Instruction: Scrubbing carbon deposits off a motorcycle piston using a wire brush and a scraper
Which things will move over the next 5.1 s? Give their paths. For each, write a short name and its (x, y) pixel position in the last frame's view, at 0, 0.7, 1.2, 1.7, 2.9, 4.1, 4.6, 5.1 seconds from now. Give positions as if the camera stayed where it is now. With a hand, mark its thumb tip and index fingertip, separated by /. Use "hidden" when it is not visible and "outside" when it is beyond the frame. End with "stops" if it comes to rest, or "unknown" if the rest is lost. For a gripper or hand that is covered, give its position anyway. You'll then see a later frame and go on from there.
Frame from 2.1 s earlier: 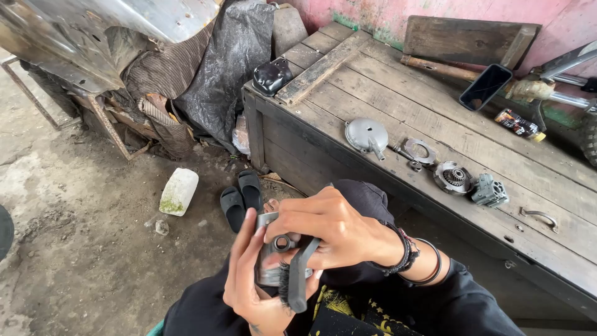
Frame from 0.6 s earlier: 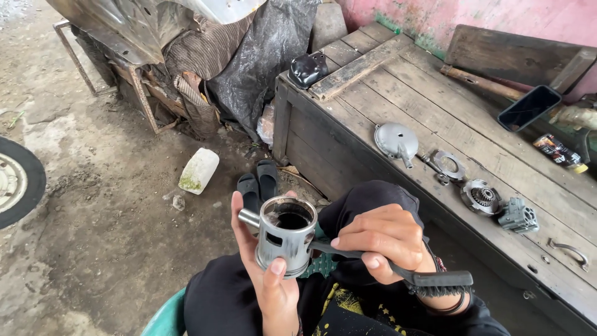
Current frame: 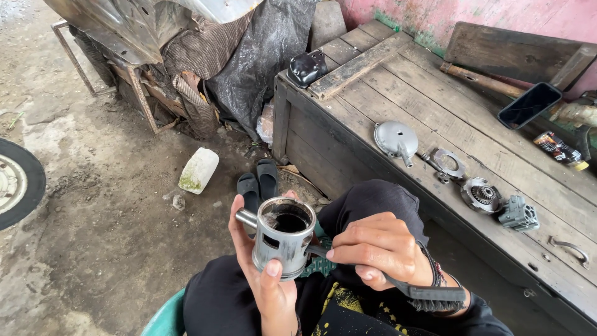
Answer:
silver motorcycle piston: (284, 237) (282, 229) (292, 245) (280, 246) (289, 254) (308, 269) (314, 278) (322, 294)
black-handled wire brush: (382, 273) (371, 273) (388, 299) (431, 269) (364, 234) (338, 224) (358, 193) (333, 235)
left hand: (278, 259)/(239, 197) (270, 243)/(248, 194) (279, 266)/(251, 201) (264, 261)/(246, 212) (266, 263)/(277, 234) (297, 261)/(310, 254) (302, 271)/(315, 262) (312, 286)/(325, 277)
right hand: (367, 272)/(331, 255) (327, 260)/(324, 246) (367, 299)/(344, 273) (443, 267)/(404, 256) (385, 250)/(373, 225) (318, 218)/(344, 226) (322, 207)/(356, 211) (311, 242)/(341, 242)

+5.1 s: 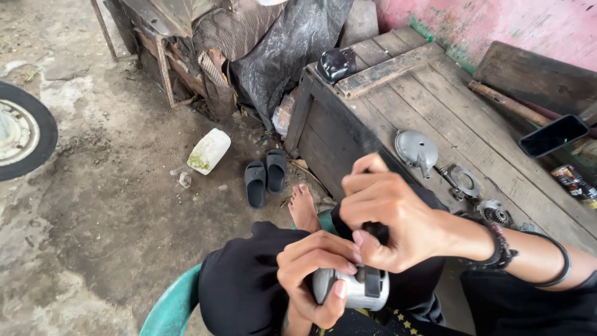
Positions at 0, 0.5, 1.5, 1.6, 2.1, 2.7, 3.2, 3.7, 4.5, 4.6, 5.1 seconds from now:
silver motorcycle piston: (353, 287) (353, 283) hidden hidden (337, 265) (337, 260) (349, 262) (349, 267) (360, 271) (350, 265) (340, 272)
black-handled wire brush: (375, 229) (420, 221) (326, 219) (327, 217) (368, 197) (423, 154) (514, 157) (508, 184) (494, 181) (496, 176) (373, 217)
right hand: (356, 232)/(379, 237) (404, 213)/(421, 227) (304, 259)/(305, 244) (314, 243)/(309, 236) (384, 187)/(349, 189) (415, 149)/(364, 205) (521, 138)/(478, 195) (486, 191)/(487, 220) (501, 161)/(480, 217) (486, 163)/(478, 202) (345, 257)/(348, 232)

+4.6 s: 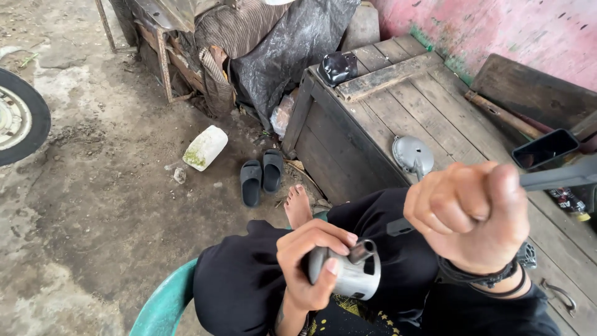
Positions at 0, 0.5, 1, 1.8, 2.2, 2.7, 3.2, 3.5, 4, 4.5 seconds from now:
silver motorcycle piston: (347, 270) (337, 276) (343, 266) (330, 256) (314, 258) (300, 274) (296, 278) (303, 275) (266, 252) (240, 199)
black-handled wire brush: (494, 189) (372, 224) (374, 201) (378, 186) (414, 230) (422, 243) (428, 252) (430, 244) (386, 168) (331, 103)
left hand: (337, 256)/(347, 253) (315, 246)/(318, 204) (322, 221)/(355, 226) (293, 233)/(314, 199) (290, 254)/(288, 209) (300, 286)/(278, 240) (297, 294)/(272, 255) (304, 291)/(279, 248) (246, 264)/(219, 210) (223, 202)/(201, 170)
right hand: (486, 175)/(476, 213) (342, 261)/(347, 237) (337, 216)/(355, 220) (368, 192)/(353, 196) (410, 213)/(383, 203) (376, 261)/(386, 238) (369, 265)/(381, 243) (368, 257)/(382, 233) (334, 199)/(339, 183) (287, 129)/(296, 119)

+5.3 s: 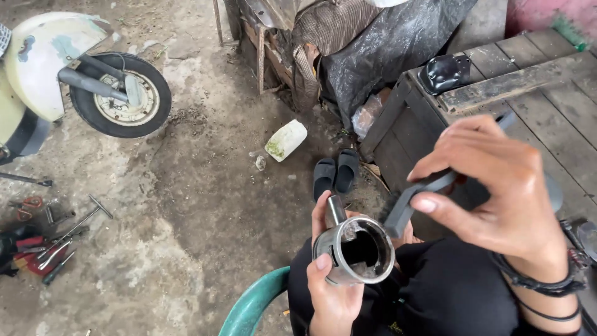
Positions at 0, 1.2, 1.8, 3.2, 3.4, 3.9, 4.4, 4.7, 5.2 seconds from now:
silver motorcycle piston: (354, 252) (358, 254) (354, 235) (314, 246) (318, 249) (319, 256) (322, 262) (322, 257) (323, 252)
black-handled wire brush: (445, 180) (413, 184) (395, 203) (415, 244) (413, 251) (419, 240) (422, 230) (408, 220) (436, 210)
left hand: (327, 256)/(331, 196) (329, 253)/(327, 194) (332, 250)/(320, 188) (332, 288)/(313, 215) (334, 295)/(303, 217) (342, 300)/(305, 220) (342, 298)/(309, 221) (344, 296)/(314, 222) (347, 291)/(310, 220)
right hand: (407, 201)/(413, 182) (388, 203)/(385, 186) (366, 266)/(346, 191) (388, 259)/(393, 239) (388, 270)/(392, 252) (389, 258)/(399, 241) (391, 243)/(405, 230) (385, 245)/(391, 230) (391, 236)/(391, 235)

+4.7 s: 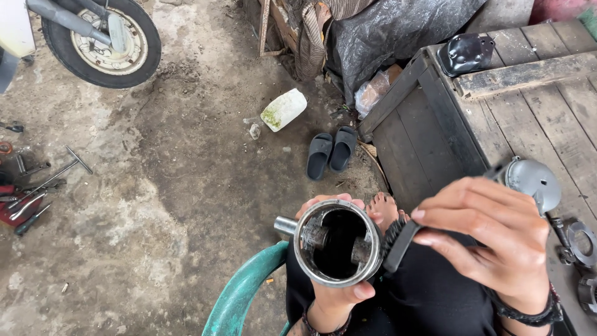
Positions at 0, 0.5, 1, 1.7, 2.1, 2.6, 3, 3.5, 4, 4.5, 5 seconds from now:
silver motorcycle piston: (338, 243) (338, 236) (345, 232) (349, 232) (348, 233) (347, 237) (347, 237) (350, 238) (352, 238) (352, 236) (351, 232)
black-handled wire brush: (443, 210) (482, 202) (462, 204) (467, 202) (465, 203) (469, 206) (478, 205) (478, 205) (487, 202) (500, 198) (491, 201)
left hand: (365, 291)/(327, 201) (369, 286)/(322, 199) (370, 283)/(331, 195) (375, 281)/(333, 196) (376, 282)/(332, 197) (376, 286)/(341, 200) (375, 285)/(335, 199) (378, 285)/(339, 202) (383, 286)/(348, 205) (382, 285)/(344, 201) (380, 281)/(341, 199)
right hand: (412, 235)/(420, 219) (421, 226)/(420, 225) (417, 254)/(426, 225) (408, 251)/(427, 228) (407, 253)/(426, 230) (406, 258)/(423, 230) (408, 251)/(427, 229) (408, 251)/(426, 229) (412, 249)/(430, 226) (415, 239)/(436, 219) (410, 242)/(430, 221)

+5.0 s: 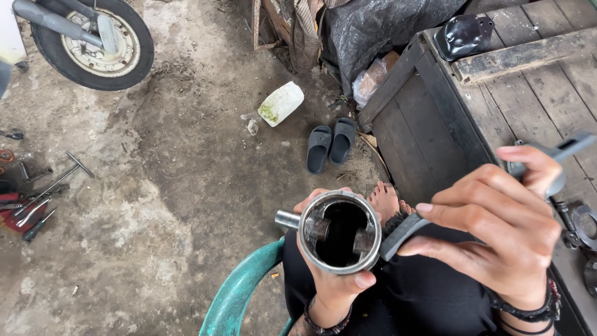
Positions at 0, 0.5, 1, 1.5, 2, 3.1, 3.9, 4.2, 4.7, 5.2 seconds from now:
silver motorcycle piston: (340, 232) (335, 232) (341, 232) (376, 224) (373, 211) (430, 211) (247, 253) (156, 255) (163, 251) (173, 286)
black-handled wire brush: (483, 194) (478, 198) (452, 208) (497, 226) (527, 266) (521, 203) (272, 213) (242, 174) (171, 203) (261, 196)
left hand: (368, 283)/(330, 198) (365, 282)/(323, 198) (364, 281)/(332, 196) (361, 253)/(351, 187) (365, 238)/(349, 175) (403, 234)/(409, 220) (175, 288)/(253, 166) (124, 320)/(132, 212) (144, 312)/(125, 235) outside/(131, 252)
right hand: (400, 240)/(421, 217) (396, 248)/(416, 224) (402, 268)/(416, 233) (459, 281)/(468, 243) (501, 274)/(476, 239) (442, 267)/(423, 177) (274, 281)/(211, 213) (248, 249)/(182, 152) (168, 216)/(156, 209) (256, 231)/(243, 208)

